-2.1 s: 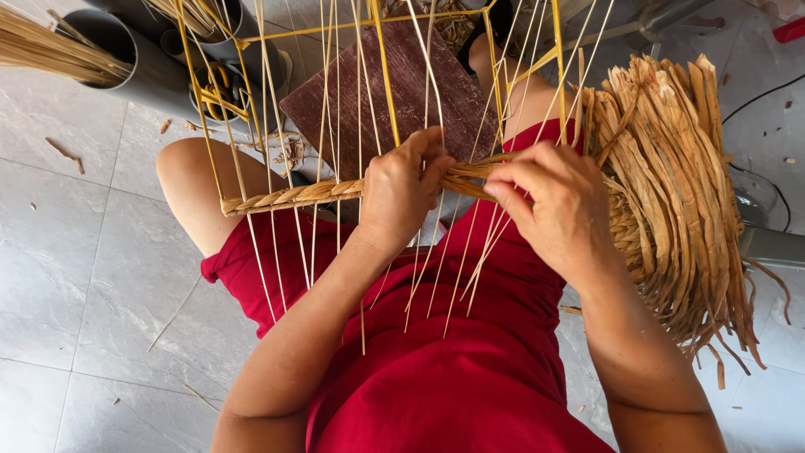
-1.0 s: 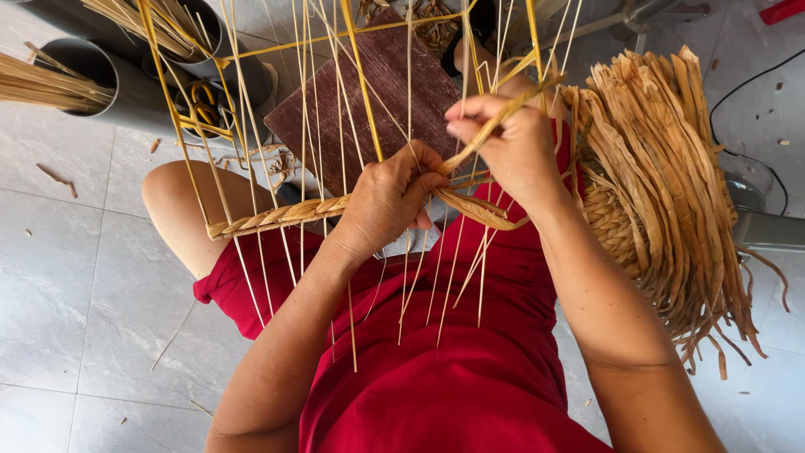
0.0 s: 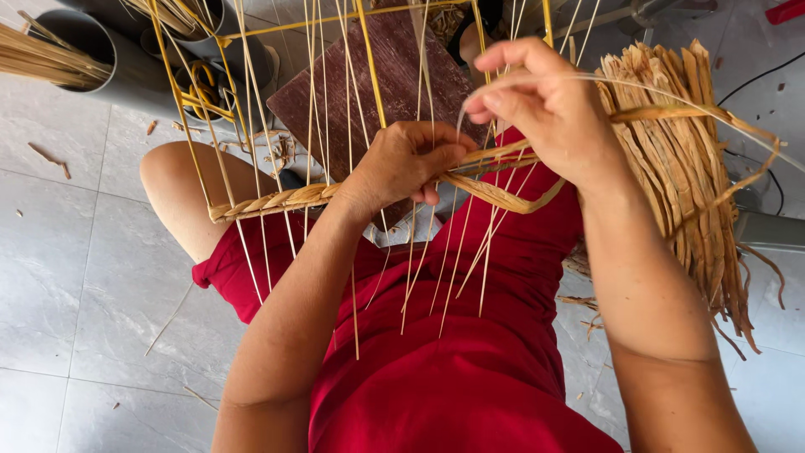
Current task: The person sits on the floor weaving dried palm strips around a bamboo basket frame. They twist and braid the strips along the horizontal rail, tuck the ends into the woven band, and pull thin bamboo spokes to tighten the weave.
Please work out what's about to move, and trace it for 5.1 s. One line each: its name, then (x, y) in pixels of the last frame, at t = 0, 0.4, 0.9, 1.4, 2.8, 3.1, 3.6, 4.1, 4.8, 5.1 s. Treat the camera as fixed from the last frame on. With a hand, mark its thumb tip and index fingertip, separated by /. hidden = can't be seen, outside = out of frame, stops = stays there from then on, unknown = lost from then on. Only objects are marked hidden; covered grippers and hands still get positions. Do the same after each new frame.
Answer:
dried palm strip: (616, 118) (493, 167) (527, 160) (483, 169) (536, 86) (589, 117) (485, 166) (510, 163) (533, 114) (524, 99)
dried palm strip: (503, 199) (496, 198) (501, 199) (484, 183) (503, 183) (499, 186) (493, 183) (495, 184) (505, 185) (519, 191)
left hand: (459, 150)/(470, 150) (438, 128)/(452, 143) (373, 87)/(376, 79) (455, 143)/(456, 146) (456, 144)/(451, 147) (470, 157)/(463, 161) (473, 126)/(472, 154) (468, 147)/(448, 106) (487, 149)/(474, 151) (482, 158)/(473, 152)
right hand: (484, 97)/(479, 75) (492, 169)/(512, 164) (540, 170)/(550, 160) (482, 191)/(483, 179) (600, 126)/(584, 132) (510, 102)/(495, 105) (492, 164)/(502, 155) (510, 199)/(524, 183) (517, 151)/(514, 138) (490, 122)/(482, 117)

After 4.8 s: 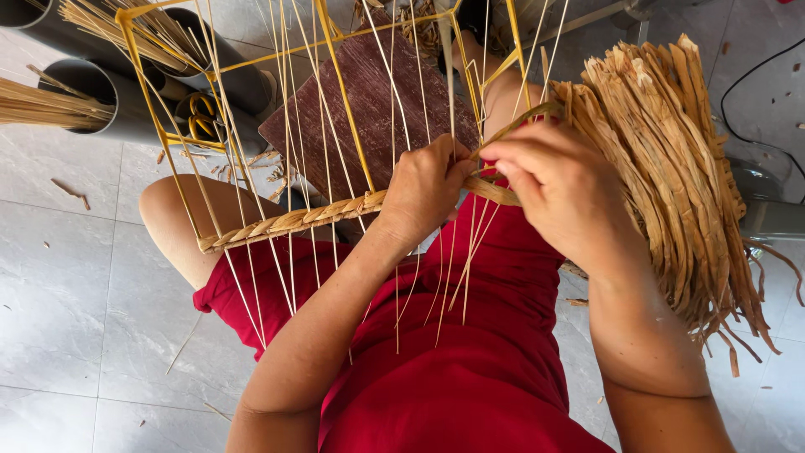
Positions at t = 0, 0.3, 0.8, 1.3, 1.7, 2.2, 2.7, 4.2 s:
dried palm strip: (516, 123) (509, 108) (528, 112) (533, 99) (531, 166) (507, 173) (514, 168) (532, 91)
dried palm strip: (497, 194) (510, 199) (514, 200) (505, 197) (518, 200) (514, 201) (488, 198) (512, 193)
left hand: (475, 160)/(464, 162) (470, 169)/(462, 163) (461, 156)/(458, 161) (460, 154)/(456, 159) (474, 171)/(477, 167) (473, 146)/(477, 167) (461, 155)/(458, 128) (474, 155)/(472, 162)
right hand: (500, 162)/(496, 150) (478, 132)/(470, 127) (595, 105)/(578, 116) (582, 133)/(565, 139) (528, 128)/(525, 111) (520, 182)/(532, 177) (485, 207)/(489, 192) (580, 129)/(568, 127)

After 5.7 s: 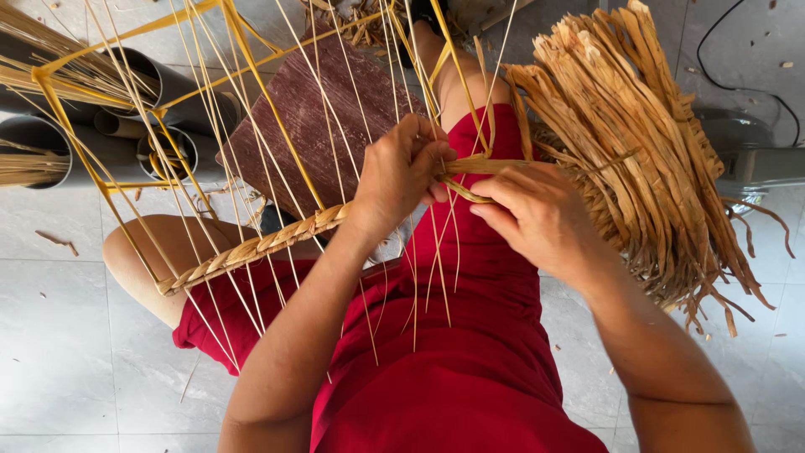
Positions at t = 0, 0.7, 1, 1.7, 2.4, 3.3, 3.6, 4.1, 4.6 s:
dried palm strip: (497, 165) (484, 108) (475, 85) (508, 69) (497, 156) (489, 156) (491, 150) (514, 158) (496, 154)
dried palm strip: (475, 198) (483, 182) (502, 191) (510, 187) stops
left hand: (444, 141)/(441, 138) (455, 150)/(445, 154) (457, 156)/(448, 150) (461, 146)/(454, 143) (473, 139)/(475, 148) (466, 144)/(462, 149) (459, 149)/(461, 144) (459, 145)/(458, 150) (453, 143)/(451, 144)
right hand: (478, 212)/(483, 192) (485, 156)/(482, 150) (470, 98)/(469, 99) (523, 90)/(506, 90) (508, 161)/(523, 153) (499, 146)/(496, 161) (503, 149)/(510, 145) (533, 165)/(534, 154) (510, 158)/(509, 155)

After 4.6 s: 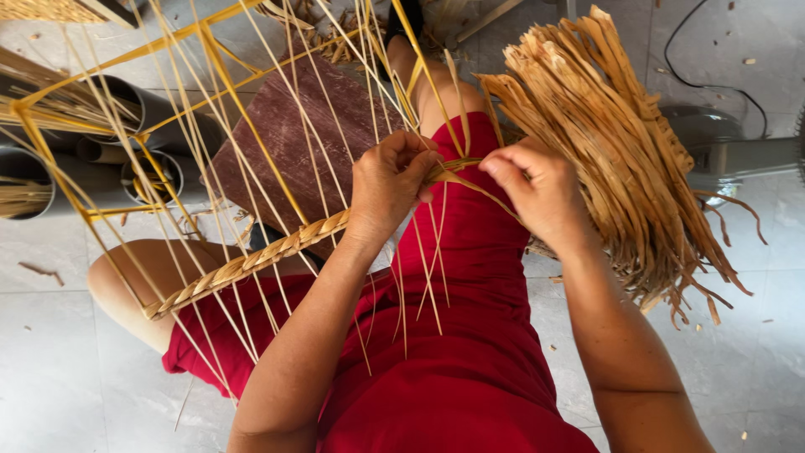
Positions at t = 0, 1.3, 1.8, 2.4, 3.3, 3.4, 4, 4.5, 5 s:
dried palm strip: (475, 161) (438, 86) (444, 111) (545, 105) (397, 126) (401, 123) (397, 122) stops
dried palm strip: (491, 198) (474, 170) (482, 173) (507, 182) (470, 167) (469, 166) (477, 156) (463, 155) (473, 125)
left hand: (433, 153)/(431, 154) (437, 144)/(418, 130) (453, 140)/(447, 136) (454, 153)/(438, 148) (451, 134)/(447, 138) (449, 137)/(442, 142) (445, 136)/(445, 141) (444, 143)/(439, 147) (435, 180)/(435, 129)
right hand: (490, 164)/(489, 161) (453, 108)/(450, 88) (447, 118)/(434, 94) (509, 106)/(509, 97) (474, 181)/(466, 130) (471, 179)/(472, 152) (470, 174)/(481, 164) (455, 159)/(448, 152) (459, 145)/(444, 131)

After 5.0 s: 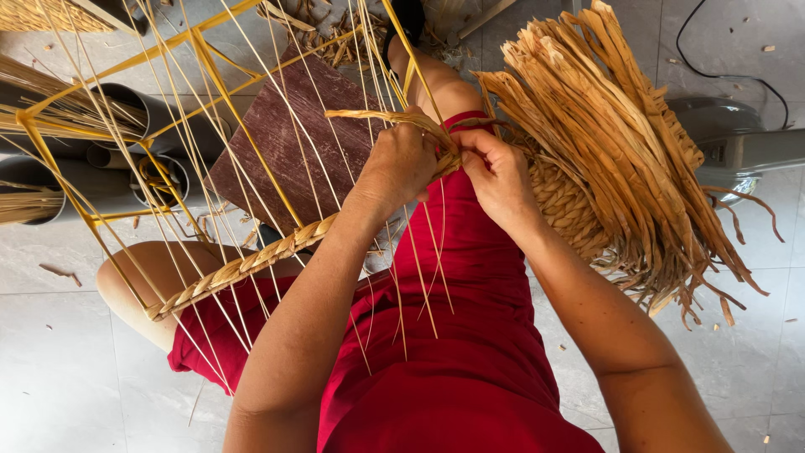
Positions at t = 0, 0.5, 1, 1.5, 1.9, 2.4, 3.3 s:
dried palm strip: (396, 117) (401, 108) (402, 108) (391, 140) (393, 123) (391, 122) (410, 165)
dried palm strip: (472, 123) (447, 124) (402, 147) (365, 165) (381, 156) (315, 204) (292, 221)
left hand: (435, 179)/(435, 128) (445, 120)/(437, 104) (414, 183)/(414, 181) (303, 241)/(300, 222) (409, 206)/(417, 185) (431, 150)/(425, 162) (414, 169)/(390, 175)
right hand: (458, 144)/(443, 130) (462, 148)/(450, 124) (458, 146)/(453, 121) (432, 147)/(434, 139) (440, 143)/(443, 131) (443, 138)/(440, 128) (431, 153)/(430, 139)

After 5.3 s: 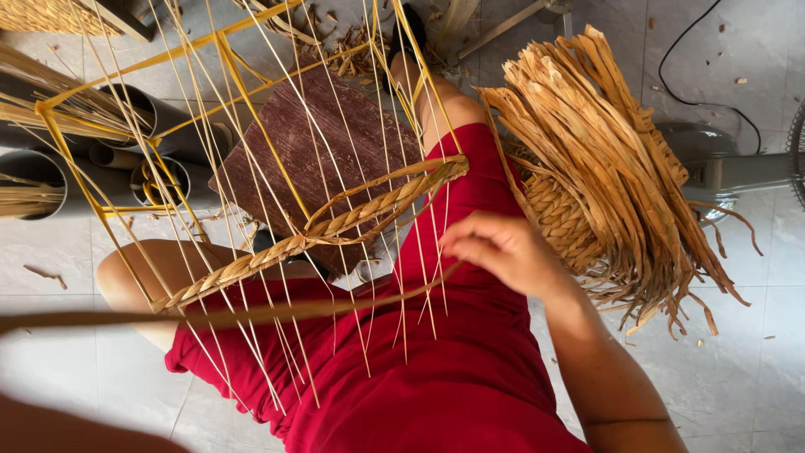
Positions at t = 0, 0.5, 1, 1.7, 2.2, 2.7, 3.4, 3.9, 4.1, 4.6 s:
dried palm strip: (377, 181) (377, 181) (333, 212) (335, 193) (330, 207) (317, 201) (322, 207) hidden hidden hidden
long dried palm strip: (239, 316) (328, 231) (305, 242) (299, 239) (297, 241) (294, 234) (287, 266) (291, 274) (285, 293) (266, 276)
left hand: outside (310, 190)/(315, 169) (437, 163)/(429, 159) (449, 171)/(442, 166) (429, 185)/(427, 177) (432, 156)/(420, 167) (395, 111)/(416, 128) (410, 185)/(399, 175) (414, 204)/(406, 182) (410, 194)/(400, 178)
right hand: (457, 247)/(445, 239) (431, 195)/(427, 182) (452, 151)/(453, 144) (457, 157)/(459, 154) (456, 139)/(451, 131) (438, 157)/(438, 150) (441, 152)/(438, 153) (431, 162)/(424, 155) (430, 155)/(437, 151) (430, 175)/(418, 159)

